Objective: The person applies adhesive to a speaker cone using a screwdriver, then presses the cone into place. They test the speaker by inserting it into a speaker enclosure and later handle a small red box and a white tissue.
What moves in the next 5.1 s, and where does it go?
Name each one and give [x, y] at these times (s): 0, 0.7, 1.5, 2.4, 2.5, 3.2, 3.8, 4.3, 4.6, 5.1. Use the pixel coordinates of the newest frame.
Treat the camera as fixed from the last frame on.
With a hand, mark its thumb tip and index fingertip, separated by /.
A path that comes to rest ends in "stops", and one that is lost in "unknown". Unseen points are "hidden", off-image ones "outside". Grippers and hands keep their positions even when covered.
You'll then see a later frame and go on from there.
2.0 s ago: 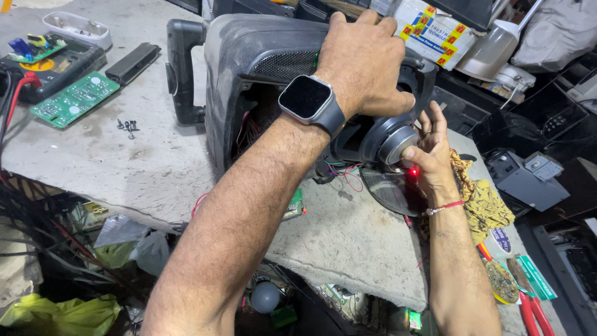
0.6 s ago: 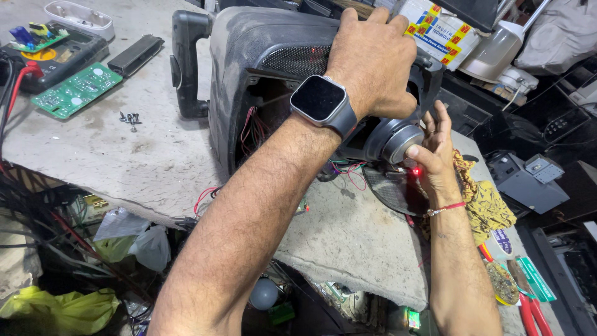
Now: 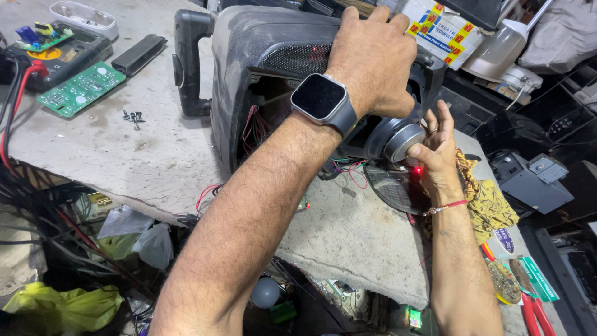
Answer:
black round speaker driver: [394, 131] [393, 121] [403, 99] [422, 112] [434, 115] [405, 184] [403, 185] [403, 186] [403, 184] [424, 164]
left hand: [389, 90]/[388, 61] [389, 92]/[391, 49] [429, 151]/[382, 123] [414, 159]/[388, 124] [412, 163]/[403, 121] [369, 205]/[358, 194] [367, 200]/[359, 198] [368, 202]/[360, 196] [368, 204]/[356, 194] [386, 185]/[393, 145]
right hand: [411, 149]/[439, 100] [411, 145]/[430, 112] [418, 138]/[429, 115] [414, 150]/[452, 130] [416, 161]/[462, 148] [407, 214]/[445, 206] [403, 220]/[432, 211] [409, 218]/[437, 208] [407, 214]/[441, 205] [398, 197]/[452, 205]

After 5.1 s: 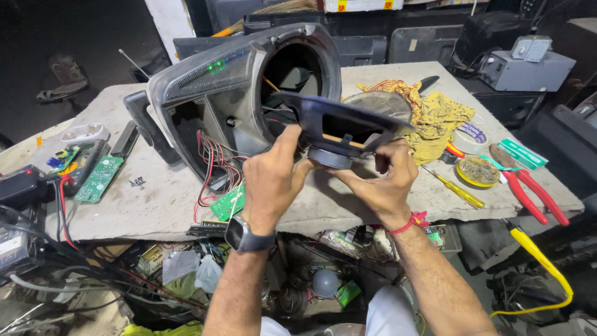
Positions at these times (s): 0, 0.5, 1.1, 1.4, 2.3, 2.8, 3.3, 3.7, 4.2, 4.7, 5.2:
black round speaker driver: [340, 129] [323, 118] [379, 180] [372, 198] [351, 191] [348, 197] [345, 192] [340, 199] stops
left hand: [313, 161]/[298, 125] [301, 131]/[288, 108] [377, 163]/[364, 147] [382, 170]/[369, 167] [347, 169]/[347, 157] [347, 172]/[344, 165] [342, 170]/[339, 163] [329, 184]/[328, 173] [381, 278]/[381, 267] [481, 232]/[473, 228] [475, 230]/[459, 234]
right hand: [330, 166]/[376, 154] [322, 117]/[363, 127] [405, 193]/[398, 198] [410, 222]/[393, 222] [382, 171]/[380, 162] [363, 169]/[365, 163] [360, 168]/[359, 161] [424, 197]/[424, 186] outside unknown

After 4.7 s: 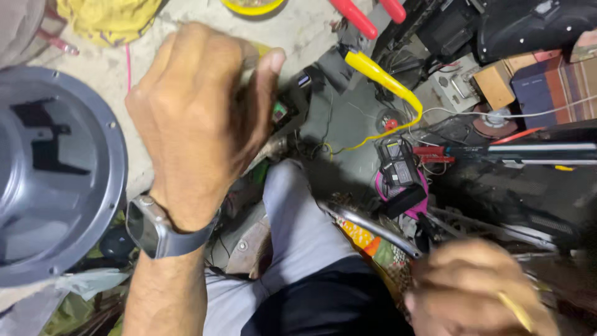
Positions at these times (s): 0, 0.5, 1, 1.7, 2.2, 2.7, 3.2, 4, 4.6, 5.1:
left hand: [262, 72]/[243, 77] [266, 58]/[249, 85] [256, 55]/[236, 77] [263, 48]/[245, 64] [260, 52]/[243, 62] [258, 54]/[239, 66] [293, 48]/[288, 64] [216, 317]/[211, 324] outside outside

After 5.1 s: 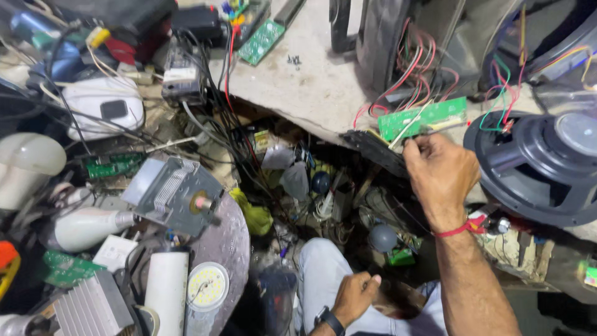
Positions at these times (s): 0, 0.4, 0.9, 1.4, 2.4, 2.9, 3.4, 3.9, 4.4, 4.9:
small red M-Seal box: hidden hidden hidden hidden [409, 271] [585, 277] outside outside outside outside
left hand: [378, 276]/[366, 291] [366, 274]/[360, 290] [274, 136]/[261, 135] [305, 102]/[283, 103] [421, 287]/[403, 251] outside/[591, 250] outside outside outside outside
right hand: [412, 140]/[419, 140] [397, 142]/[399, 139] [408, 157]/[414, 165] [419, 165]/[425, 168] [462, 205]/[460, 201] [480, 321]/[481, 323] [535, 314]/[528, 322] [547, 306]/[553, 305] [542, 304]/[550, 303] [539, 301]/[549, 299]

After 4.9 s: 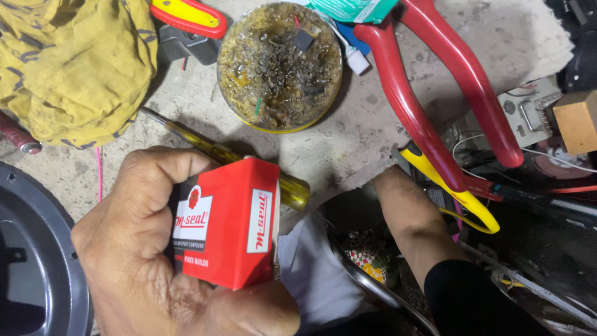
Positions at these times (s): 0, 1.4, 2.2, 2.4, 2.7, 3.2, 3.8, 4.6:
small red M-Seal box: [226, 224] outside outside outside outside outside outside hidden
left hand: [289, 248]/[220, 185] outside outside outside outside outside outside outside
right hand: [347, 120]/[351, 108] outside/[269, 329] outside outside outside outside outside outside

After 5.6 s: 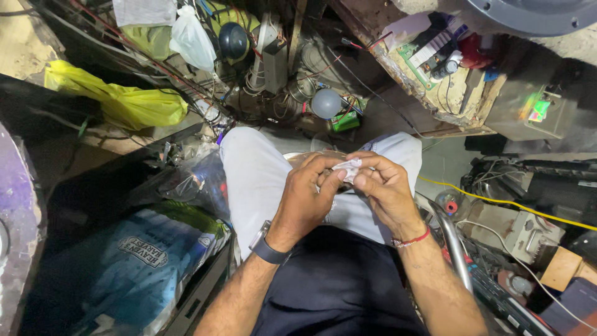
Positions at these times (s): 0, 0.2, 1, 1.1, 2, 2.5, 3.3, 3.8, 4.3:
white wrapped putty packet with pink print: [348, 169] [351, 164] [338, 169] [337, 168] [354, 173] [342, 162] [338, 159] [333, 167] [345, 167]
white wrapped putty packet: hidden hidden hidden hidden hidden [318, 188] [313, 186] [316, 206] hidden
left hand: [343, 172]/[343, 163] [341, 171]/[338, 161] [331, 164]/[333, 164] [330, 162]/[334, 164] [342, 176]/[337, 154] [338, 172]/[325, 145] [340, 174]/[334, 155] [329, 162]/[336, 168] [339, 174]/[338, 171]
right hand: [360, 179]/[357, 163] [354, 179]/[361, 164] [354, 181]/[352, 168] [353, 181]/[353, 170] [368, 168]/[357, 162] [366, 158]/[358, 150] [350, 183]/[357, 167] [355, 187]/[357, 183] [353, 189]/[368, 171]

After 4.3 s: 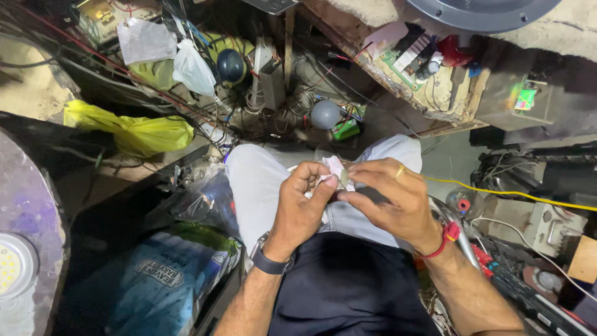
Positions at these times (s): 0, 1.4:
white wrapped putty packet with pink print: [337, 173] [350, 176]
left hand: [332, 181]/[331, 178] [349, 185]/[350, 175]
right hand: [346, 195]/[359, 176] [370, 175]/[365, 166]

